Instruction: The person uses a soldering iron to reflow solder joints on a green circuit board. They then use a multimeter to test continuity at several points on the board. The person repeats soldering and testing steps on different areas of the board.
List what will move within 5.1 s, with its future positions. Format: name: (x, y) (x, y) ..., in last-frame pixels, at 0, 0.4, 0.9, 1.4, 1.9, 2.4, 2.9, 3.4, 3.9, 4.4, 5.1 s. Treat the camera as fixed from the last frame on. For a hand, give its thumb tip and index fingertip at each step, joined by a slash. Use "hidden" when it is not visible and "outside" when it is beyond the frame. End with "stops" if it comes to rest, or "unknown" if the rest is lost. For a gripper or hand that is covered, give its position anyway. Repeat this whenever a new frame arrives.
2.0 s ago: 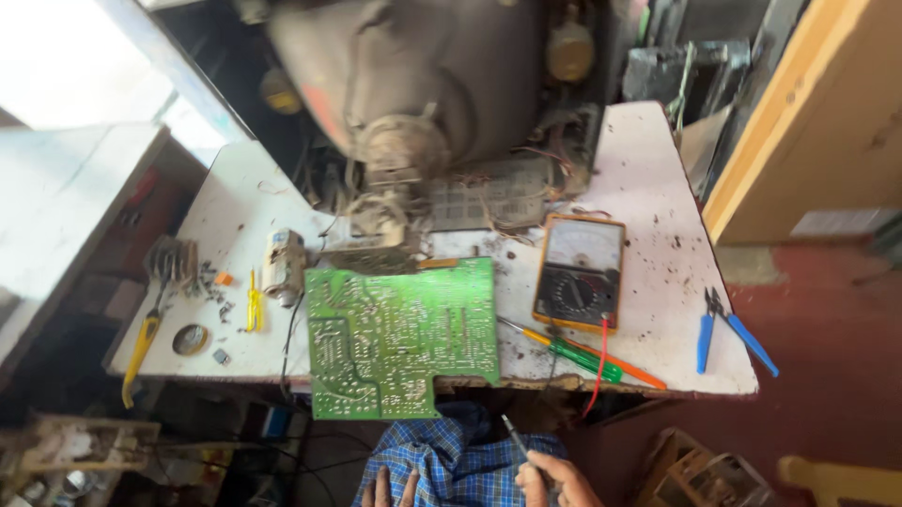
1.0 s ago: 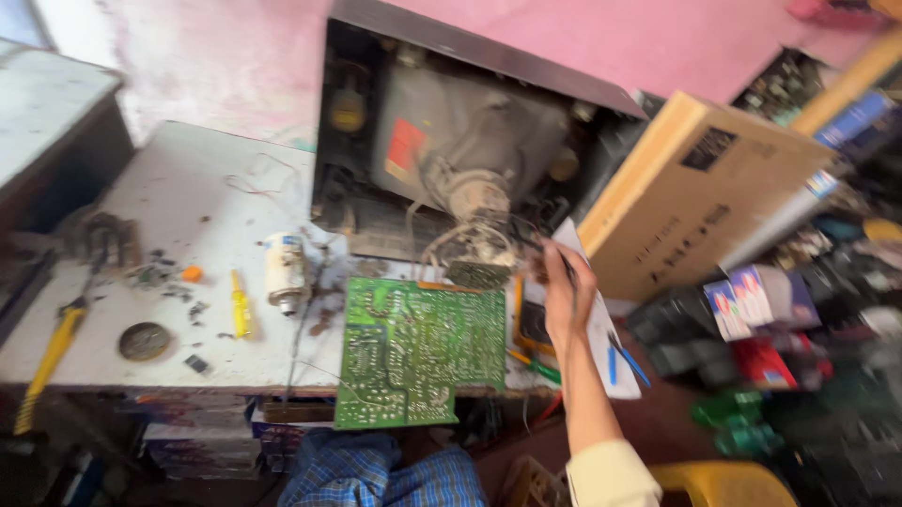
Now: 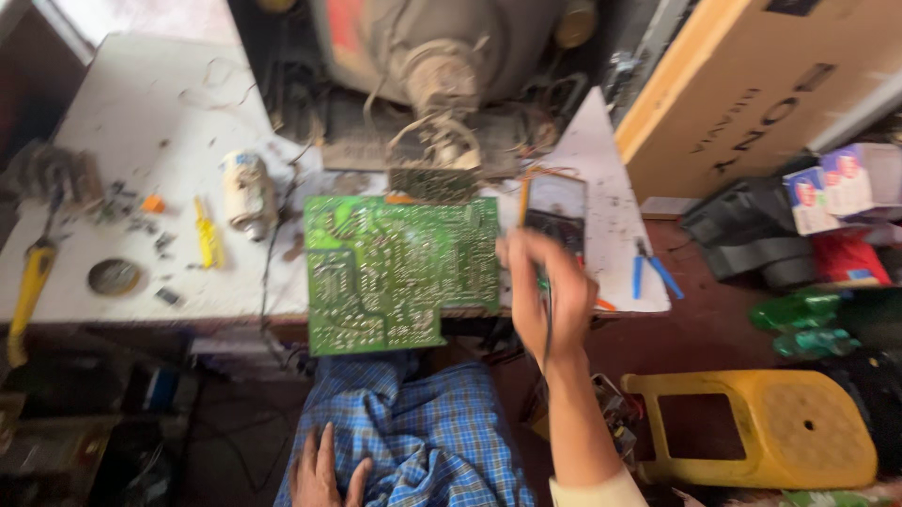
black multimeter probe: (527, 263) (370, 467) (207, 400) (212, 379) (205, 333) (209, 329) (206, 332) (206, 331) (214, 334) (219, 342) (216, 344)
red multimeter probe: hidden hidden hidden hidden (637, 447) (455, 404) (347, 356) (341, 344) (340, 350) (341, 360) (337, 367)
left hand: (370, 457)/(333, 414) (365, 479)/(363, 450) (211, 403)/(207, 396) (223, 381)/(223, 369) (218, 329)/(212, 317) (224, 326)/(220, 314) (222, 326)/(221, 317) (218, 325)/(218, 318) (225, 328)/(224, 319) (228, 337)/(229, 326) (225, 338)/(226, 327)
right hand: (518, 251)/(516, 241) outside/(390, 491) (509, 371)/(513, 366) (533, 500)/outside (635, 448)/(627, 437) (456, 419)/(463, 401) (339, 351)/(345, 346) (336, 341)/(342, 336) (331, 349)/(337, 343) (332, 358)/(336, 355) (329, 364)/(332, 361)

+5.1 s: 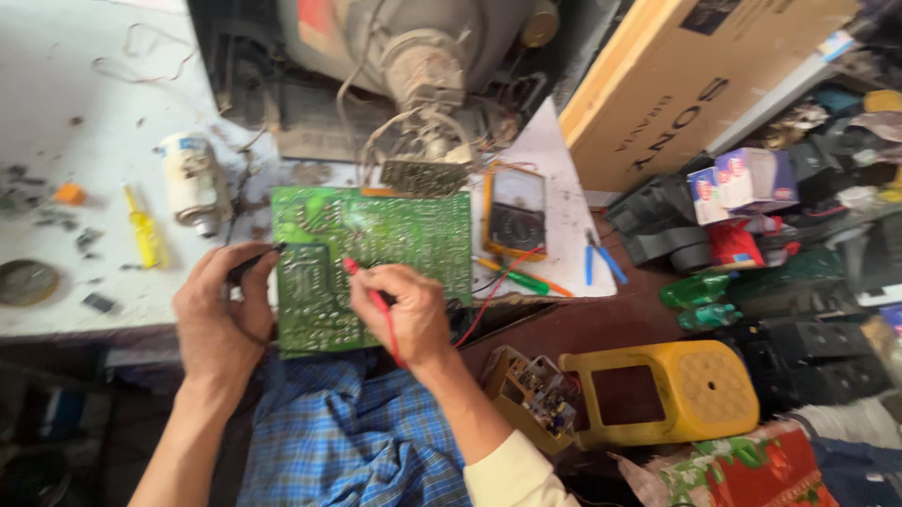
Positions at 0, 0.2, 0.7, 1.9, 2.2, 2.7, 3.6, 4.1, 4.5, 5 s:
black multimeter probe: (255, 262) (253, 260) (253, 264) (247, 272) (248, 274) (249, 274) (245, 286) (218, 364) (218, 314) (225, 285)
red multimeter probe: (366, 284) (389, 289) (379, 291) (371, 298) (372, 299) (371, 300) (385, 308) (371, 372) (351, 360) (334, 347)
left hand: (263, 256)/(264, 246) (258, 258)/(259, 250) (264, 259)/(265, 251) (258, 269)/(257, 259) (259, 271)/(257, 262) (253, 274)/(256, 264) (253, 284)/(256, 274) (229, 357)/(224, 348) (228, 310)/(222, 298) (234, 283)/(231, 273)
right hand: (358, 283)/(363, 278) (379, 287)/(384, 284) (372, 291)/(379, 286) (364, 299)/(369, 292) (365, 299)/(371, 294) (364, 301)/(370, 293) (374, 309)/(380, 308) (363, 371)/(372, 361) (345, 361)/(355, 358) (330, 349)/(338, 345)

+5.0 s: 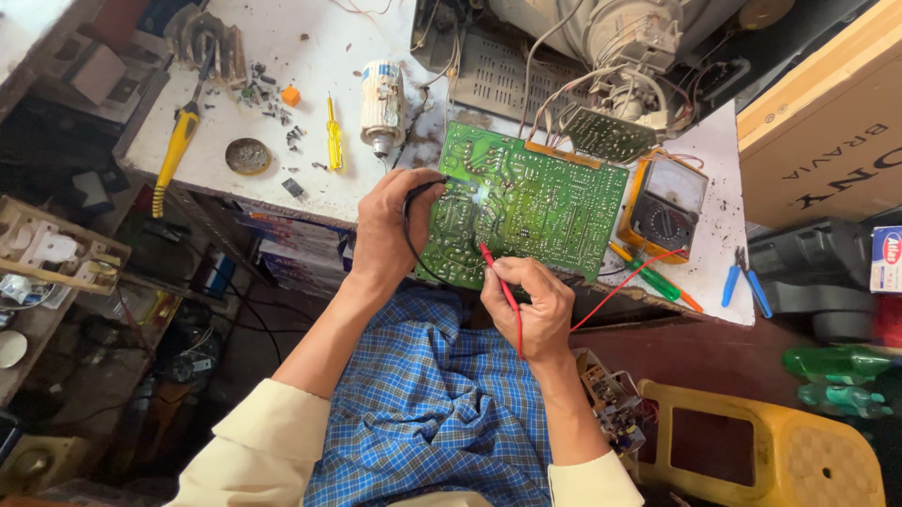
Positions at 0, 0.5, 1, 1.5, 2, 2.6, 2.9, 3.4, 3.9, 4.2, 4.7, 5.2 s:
black multimeter probe: (427, 186) (425, 181) (425, 181) (414, 182) (409, 182) (409, 181) (406, 182) (405, 182) (405, 181) (403, 180) (401, 180) (517, 262)
red multimeter probe: (495, 269) (479, 269) (471, 273) (459, 272) (455, 270) (461, 272) (491, 256) (507, 250) (503, 247) (501, 248) (497, 250) (538, 325)
left hand: (433, 186)/(436, 176) (430, 182)/(434, 172) (428, 183)/(432, 172) (418, 184)/(422, 178) (413, 182)/(416, 174) (414, 181)/(417, 172) (413, 182)/(417, 170) (411, 183)/(414, 173) (411, 182)/(414, 172) (409, 180)/(412, 171) (406, 179)/(409, 171) (510, 340)/(517, 318)
right hand: (490, 270)/(500, 267) (475, 271)/(485, 270) (466, 278)/(475, 274) (451, 282)/(461, 282) (445, 280)/(457, 282) (455, 275)/(464, 270) (486, 256)/(495, 251) (500, 248)/(507, 247) (498, 246)/(504, 244) (494, 246)/(502, 244) (490, 247)/(498, 246) (512, 329)/(521, 308)

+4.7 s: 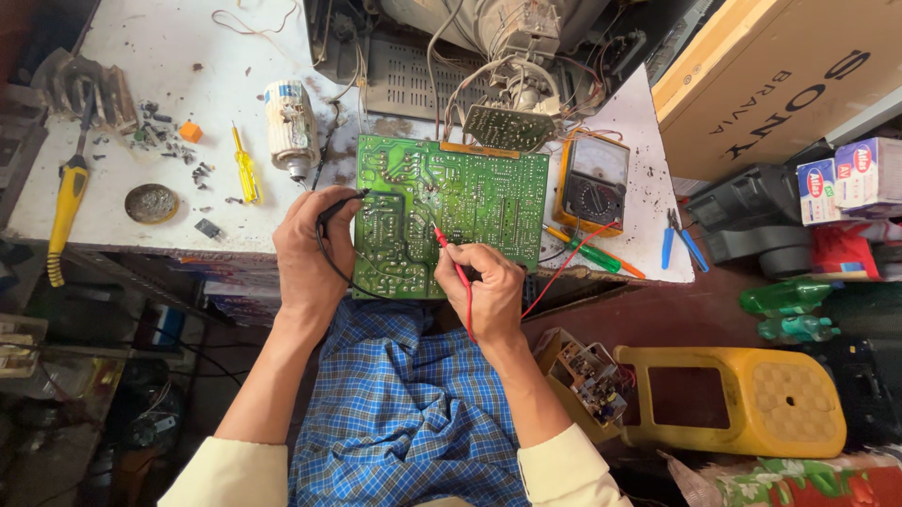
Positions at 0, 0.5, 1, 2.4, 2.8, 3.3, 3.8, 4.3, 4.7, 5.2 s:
black multimeter probe: (342, 203) (470, 262) (579, 313) (607, 190) (623, 187) (618, 183) (606, 178) (531, 257) (445, 348) (392, 254)
red multimeter probe: (450, 253) (499, 319) hidden (629, 193) (637, 194) (630, 192) (626, 193) (632, 269) (496, 357) (473, 268)
white power plug with cord: hidden hidden outside (505, 433) (493, 420) stops
left hand: (347, 201)/(349, 193) (476, 337)/(479, 315) outside (508, 492)/(518, 453) (472, 451)/(476, 418) (429, 434)/(433, 408) (431, 431)/(435, 402) (416, 412)/(421, 381) (432, 355)/(436, 327) (401, 251)/(395, 235)
right hand: (442, 251)/(450, 250) (475, 327)/(481, 305) (596, 298)/(597, 295) (583, 189)/(596, 203) (591, 189)/(601, 201) (594, 207)/(604, 201) (585, 198)/(606, 209) (611, 275)/(597, 265) (458, 378)/(464, 357) (475, 266)/(464, 255)

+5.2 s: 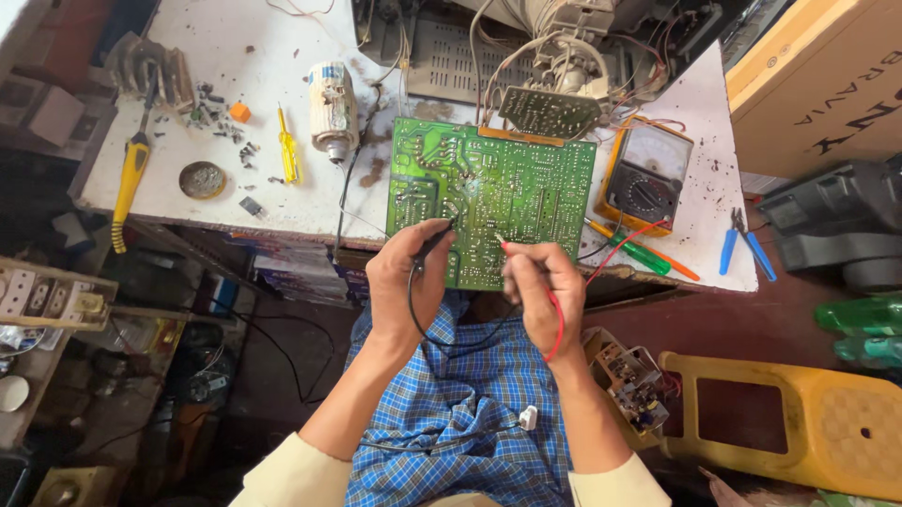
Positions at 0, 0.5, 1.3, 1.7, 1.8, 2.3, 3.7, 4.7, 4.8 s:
black multimeter probe: (435, 239) (432, 228) (431, 228) (432, 222) (432, 222) (430, 222) (450, 235) (457, 228) (457, 227)
red multimeter probe: (517, 259) (499, 245) (485, 236) (485, 233) (484, 233) (486, 232) (493, 201) stops
left hand: (445, 237)/(440, 221) (443, 222)/(438, 208) (446, 220)/(442, 208) (443, 218)/(439, 208) (445, 217)/(439, 207) (443, 217)/(438, 205) (459, 230)/(457, 213) (463, 224)/(461, 213) (464, 223)/(462, 212)
right hand: (519, 256)/(509, 245) (493, 246)/(501, 239) (478, 234)/(484, 232) (477, 230)/(483, 230) (477, 230)/(483, 231) (481, 229)/(481, 232) (481, 192)/(478, 198) stops

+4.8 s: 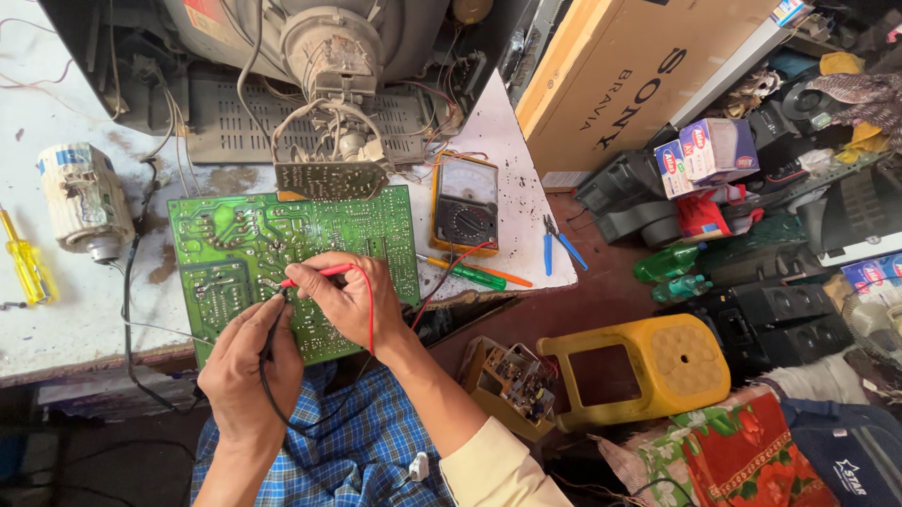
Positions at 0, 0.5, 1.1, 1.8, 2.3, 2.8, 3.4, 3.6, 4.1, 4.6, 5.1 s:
black multimeter probe: (275, 315) (274, 316) (274, 316) (270, 333) (278, 332) (283, 324) (284, 323) (285, 323) (376, 407) hidden hidden
red multimeter probe: (313, 275) (312, 275) (312, 273) (313, 276) (318, 278) (320, 279) (322, 279) (322, 279) (409, 402) hidden hidden
left hand: (284, 307)/(277, 298) (283, 307)/(275, 298) (281, 307)/(276, 296) (279, 315)/(275, 299) (288, 314)/(283, 301) (291, 312)/(286, 301) (292, 311)/(287, 301) (293, 310)/(288, 300) (366, 441)/(373, 422) outside outside
right hand: (291, 270)/(292, 274) (290, 271)/(291, 274) (290, 269)/(291, 273) (292, 272)/(288, 275) (297, 273)/(298, 275) (299, 274)/(299, 278) (299, 273)/(300, 276) (301, 272)/(302, 276) (407, 454)/(393, 409) (481, 404)/(459, 377) (393, 404)/(388, 384)

